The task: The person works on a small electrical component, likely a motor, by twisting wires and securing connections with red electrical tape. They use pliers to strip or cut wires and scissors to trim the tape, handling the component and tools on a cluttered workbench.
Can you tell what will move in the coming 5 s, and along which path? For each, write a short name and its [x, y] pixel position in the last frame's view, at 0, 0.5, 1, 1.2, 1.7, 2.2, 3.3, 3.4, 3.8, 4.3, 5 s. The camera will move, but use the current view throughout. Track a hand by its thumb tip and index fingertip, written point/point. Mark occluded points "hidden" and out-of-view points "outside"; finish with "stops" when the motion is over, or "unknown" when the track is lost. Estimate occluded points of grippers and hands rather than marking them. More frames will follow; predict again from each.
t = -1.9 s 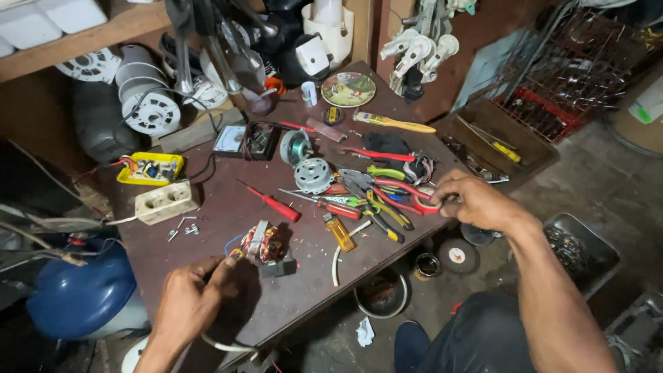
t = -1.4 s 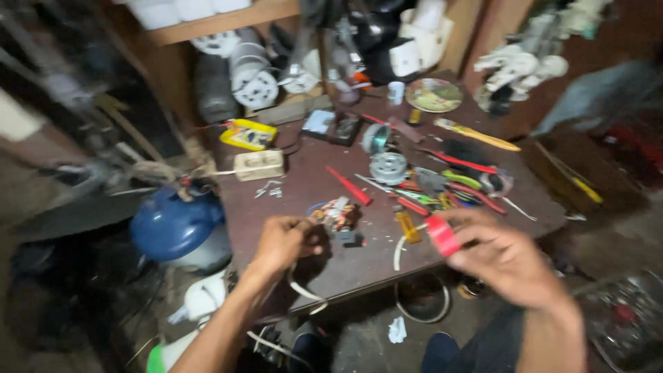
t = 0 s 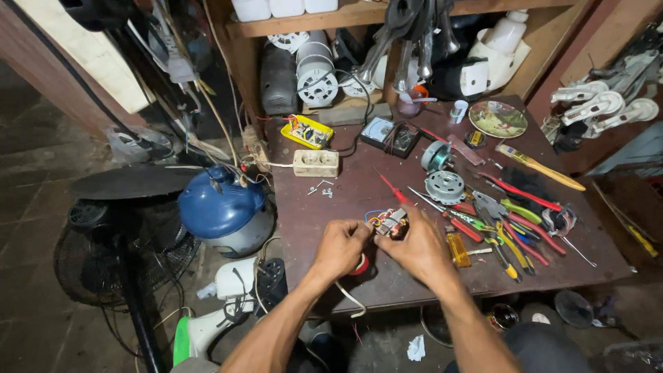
roll of red electrical tape: [360, 265] [386, 290] [386, 286] [384, 283] [380, 282] [374, 278] [371, 276] [371, 276] [369, 274] [371, 277] [370, 280]
left hand: [365, 228]/[370, 243] [381, 249]/[389, 253] [385, 241]/[389, 260] [383, 238]/[385, 262] [387, 244]/[392, 249] [387, 240]/[392, 244] [382, 242]/[386, 241] [381, 243]/[385, 241] [361, 229]/[384, 243] [383, 238]/[393, 249] [368, 223]/[394, 249]
right hand: [379, 239]/[403, 205] [403, 252]/[389, 207] [405, 255]/[398, 201] [400, 242]/[392, 202] [395, 221]/[376, 209] [385, 236]/[387, 235] [391, 243]/[374, 231] [390, 240]/[375, 233] [389, 238]/[386, 239] [388, 238]/[394, 240] [388, 244]/[387, 244]

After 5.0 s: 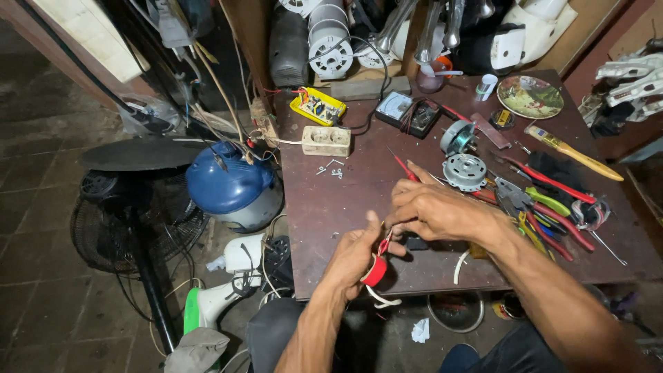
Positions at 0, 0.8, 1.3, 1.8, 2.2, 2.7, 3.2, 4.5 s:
roll of red electrical tape: [375, 271] [381, 277] [381, 274] [398, 266] [402, 267] [397, 268] [408, 281] [399, 277]
left hand: [375, 211]/[402, 239] [392, 234]/[397, 241] [389, 228]/[397, 242] [392, 228]/[399, 243] [398, 227]/[401, 252] stops
right hand: [396, 233]/[396, 233] [398, 235]/[401, 233] [409, 264]/[411, 236] [412, 278]/[413, 257] [404, 287]/[411, 254] [410, 282]/[418, 245] [417, 270]/[401, 269] [409, 268]/[410, 251]

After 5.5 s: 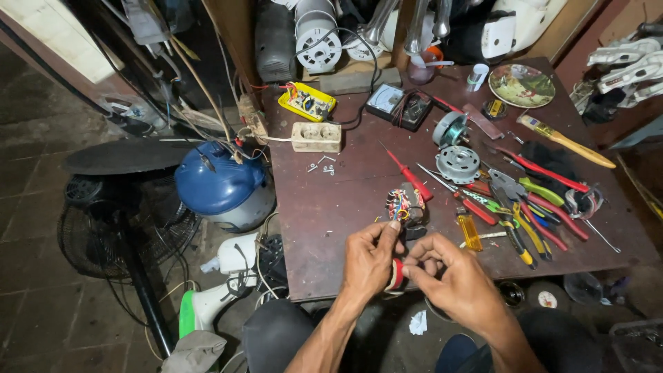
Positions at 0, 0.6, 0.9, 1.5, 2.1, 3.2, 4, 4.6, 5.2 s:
roll of red electrical tape: [395, 275] [390, 274] [388, 269] [393, 269] [403, 243] [403, 225] [405, 237] [408, 242] [405, 246]
left hand: [396, 222]/[402, 247] [385, 219]/[385, 247] [382, 218]/[393, 235] [383, 219]/[393, 238] [382, 228]/[388, 229] [369, 241]/[371, 208] [388, 235]/[391, 233] [397, 223]/[393, 240] [392, 223]/[394, 242]
right hand: [407, 270]/[411, 266] [407, 295]/[433, 294] [405, 292]/[425, 274] [398, 278]/[399, 264] [394, 226]/[391, 222] [384, 214]/[385, 219] [405, 233]/[399, 223] [408, 238]/[401, 226] [395, 236]/[396, 235]

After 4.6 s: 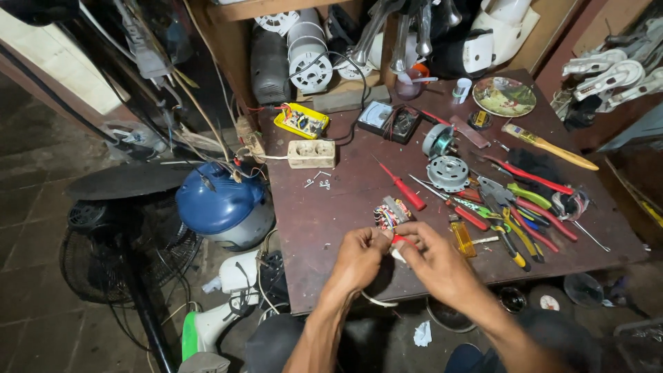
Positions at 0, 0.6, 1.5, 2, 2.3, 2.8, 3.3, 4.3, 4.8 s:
roll of red electrical tape: [402, 250] [399, 254] hidden hidden [365, 226] [366, 221] [401, 185] [390, 171] [390, 171]
strip of red tape: hidden hidden hidden hidden hidden hidden [350, 231] [333, 224] [335, 201]
left hand: [390, 232]/[387, 249] [386, 232]/[388, 251] [371, 244]/[377, 250] [377, 238]/[372, 238] [374, 248]/[368, 229] [374, 248]/[374, 231] [384, 244]/[385, 238] [378, 249]/[379, 240] [376, 254]/[380, 239]
right hand: [401, 246]/[394, 235] [389, 244]/[390, 243] [363, 211]/[356, 206] [362, 224]/[361, 213] [361, 226]/[362, 217] [356, 213]/[357, 204] [392, 172]/[392, 174] [360, 244]/[361, 233] [360, 219]/[360, 224]

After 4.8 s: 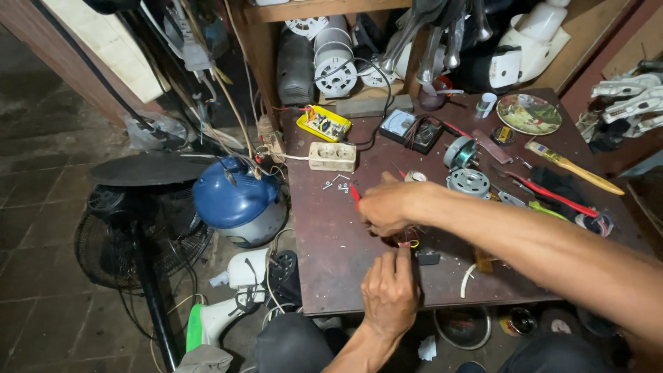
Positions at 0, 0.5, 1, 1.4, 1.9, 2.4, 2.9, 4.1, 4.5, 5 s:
strip of red tape: [359, 204] [393, 234] [383, 232] [382, 228] [379, 225] [382, 224] [400, 232] [395, 269] [406, 255] [410, 257]
left hand: [399, 261]/[403, 246] [414, 257]/[406, 249] [405, 252]/[404, 242] [401, 253]/[401, 243] [397, 249]/[397, 242] [392, 246]/[388, 250] [384, 248]/[389, 239] [405, 240]/[407, 258] [401, 238]/[405, 274] [402, 239]/[401, 265]
right hand: [383, 224]/[382, 229] [398, 217]/[402, 220] [380, 232]/[381, 231] [394, 220]/[377, 222] [392, 215]/[371, 214] [382, 213]/[377, 212] [424, 245]/[411, 247] [407, 253]/[408, 270] [411, 266]/[409, 277] [418, 260]/[421, 275]

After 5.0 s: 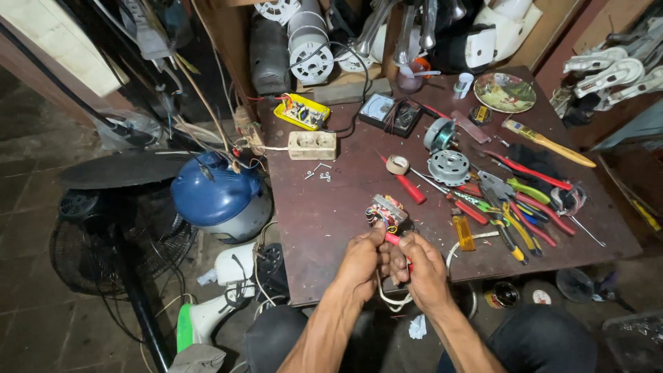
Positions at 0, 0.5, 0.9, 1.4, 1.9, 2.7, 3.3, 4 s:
strip of red tape: [394, 239] [395, 239] [395, 239] [396, 239] [399, 240] [416, 260] [423, 268] [407, 252]
left hand: [385, 222]/[386, 248] [388, 226]/[395, 239] [393, 220]/[402, 243] [397, 216]/[403, 243] [394, 215]/[399, 241] [401, 241]/[403, 248] [407, 250]/[402, 245] [410, 258]/[398, 238]
right hand: [401, 241]/[405, 256] [394, 230]/[398, 253] [393, 232]/[392, 253] [400, 230]/[405, 250] [410, 233]/[414, 254] [532, 229]/[528, 223] [567, 216]/[551, 207] [500, 215]/[490, 203]

